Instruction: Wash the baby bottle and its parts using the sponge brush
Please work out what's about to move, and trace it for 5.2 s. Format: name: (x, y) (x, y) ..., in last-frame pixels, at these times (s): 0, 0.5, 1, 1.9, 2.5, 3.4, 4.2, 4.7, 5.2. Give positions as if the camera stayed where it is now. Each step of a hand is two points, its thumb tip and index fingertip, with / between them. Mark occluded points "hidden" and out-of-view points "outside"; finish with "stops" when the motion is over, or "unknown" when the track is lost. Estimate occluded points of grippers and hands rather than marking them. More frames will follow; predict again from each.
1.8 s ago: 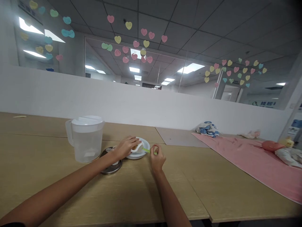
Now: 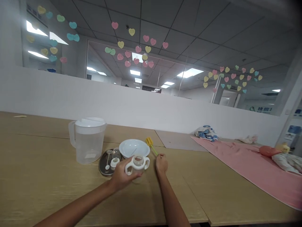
yellow sponge brush with green handle: (152, 147) (151, 153) (151, 151) stops
thin wire straw brush: (134, 151) (134, 151) (134, 151) (142, 151) (144, 151) (146, 152) (144, 153) (146, 151) (138, 153)
clear nipple with weighted straw: (109, 156) (109, 156) (109, 156) (109, 156) (110, 150) (111, 142) (124, 150) (128, 156) (128, 157)
left hand: (140, 174)/(138, 159) (140, 175)/(137, 157) (127, 160)/(131, 156) (129, 161)/(130, 162) (113, 153)/(115, 153) (110, 149)/(114, 145) (127, 158)/(128, 148) (129, 163)/(131, 156) (129, 164)/(132, 156)
right hand: (160, 156)/(159, 157) (156, 159)/(155, 157) (155, 159)/(153, 158) (150, 150)/(145, 150) (153, 148)/(152, 145) (155, 150)/(155, 147) (152, 149)/(152, 148) (155, 147)/(155, 145) (146, 149)/(145, 148)

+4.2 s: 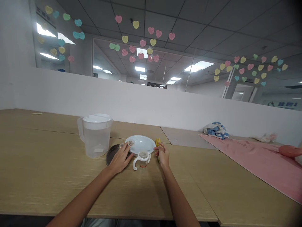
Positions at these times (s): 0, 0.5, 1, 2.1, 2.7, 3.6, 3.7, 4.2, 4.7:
clear nipple with weighted straw: (130, 144) (134, 150) (135, 151) (138, 151) (138, 150) stops
left hand: (133, 153)/(134, 143) (135, 158)/(137, 151) (135, 159)/(138, 151) (134, 159)/(139, 151) (134, 159)/(139, 150) (134, 160)/(141, 152) (134, 161)/(141, 152) (135, 160)/(140, 150) (134, 159)/(140, 149)
right hand: (158, 145)/(158, 143) (161, 143)/(161, 141) (152, 145)/(151, 143) (151, 145)/(150, 146) (151, 145)/(149, 145) (150, 147)/(147, 147) (150, 146)/(147, 146) (168, 142)/(173, 136) (164, 141)/(155, 136)

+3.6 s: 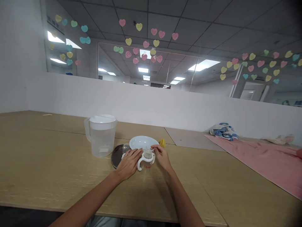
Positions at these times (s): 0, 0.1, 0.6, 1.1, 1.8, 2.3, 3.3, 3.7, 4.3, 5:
clear nipple with weighted straw: (143, 151) (143, 151) (143, 150) (143, 149) (144, 145) (143, 148) stops
left hand: (138, 161)/(145, 152) (139, 161)/(145, 152) (139, 161)/(144, 151) (138, 160)/(144, 150) (143, 149)/(145, 146) (142, 148)/(145, 146) (144, 148)/(146, 148) stops
right hand: (154, 147)/(151, 147) (154, 147)/(151, 147) (172, 143)/(177, 137) (168, 142)/(159, 137) (168, 141)/(158, 144) (165, 143)/(156, 146) (160, 145)/(151, 144) (157, 146)/(151, 142) (153, 147)/(151, 142) (152, 147)/(150, 143)

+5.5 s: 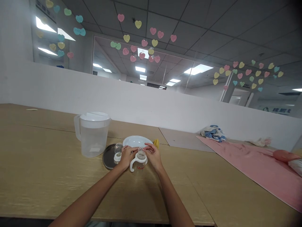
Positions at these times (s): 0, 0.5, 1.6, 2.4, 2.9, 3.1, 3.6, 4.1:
thin wire straw brush: (143, 148) (143, 149) (145, 149) (158, 148) (156, 149) (156, 149) (148, 148) (149, 147)
clear nipple with weighted straw: (140, 149) (140, 149) (141, 149) (143, 151) (139, 144) (138, 145) (145, 126) (142, 135)
left hand: (139, 150)/(142, 149) (140, 149)/(142, 149) (140, 149)/(141, 148) (141, 150)/(142, 150) (137, 145)/(139, 145) (137, 146)/(138, 146) (145, 128)/(146, 128) (143, 137)/(143, 136)
right hand: (143, 149)/(145, 144) (143, 150)/(143, 149) (146, 147)/(145, 148) (171, 143)/(168, 146) (164, 145)/(163, 146) (164, 145)/(163, 147) (161, 146)/(158, 148) (159, 146)/(157, 148)

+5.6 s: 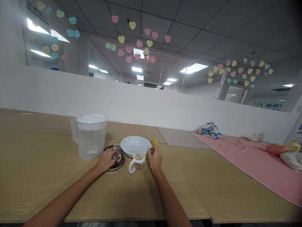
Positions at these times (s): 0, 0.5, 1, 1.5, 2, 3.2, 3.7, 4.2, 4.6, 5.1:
white bottle collar ring: (116, 157) (117, 153) (114, 150) (118, 157) (115, 160) (122, 145) (125, 146) (119, 144) (119, 145) (116, 149)
left hand: (120, 155)/(120, 155) (117, 149)/(117, 150) (113, 145)/(112, 149) (120, 153)/(118, 154) (120, 156)/(119, 158) (121, 144)/(123, 143) (127, 139)/(127, 143) (117, 138)/(120, 141) (118, 141)/(122, 141) (119, 143)/(119, 144)

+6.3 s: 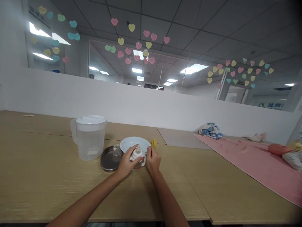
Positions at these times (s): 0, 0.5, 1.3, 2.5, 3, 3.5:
left hand: (141, 156)/(139, 146) (135, 155)/(136, 150) (133, 156)/(134, 149) (139, 163)/(137, 147) stops
right hand: (149, 149)/(146, 150) (143, 154)/(141, 153) (136, 159)/(134, 156) (138, 154)/(141, 152) (138, 156)/(143, 147) (139, 155)/(141, 145)

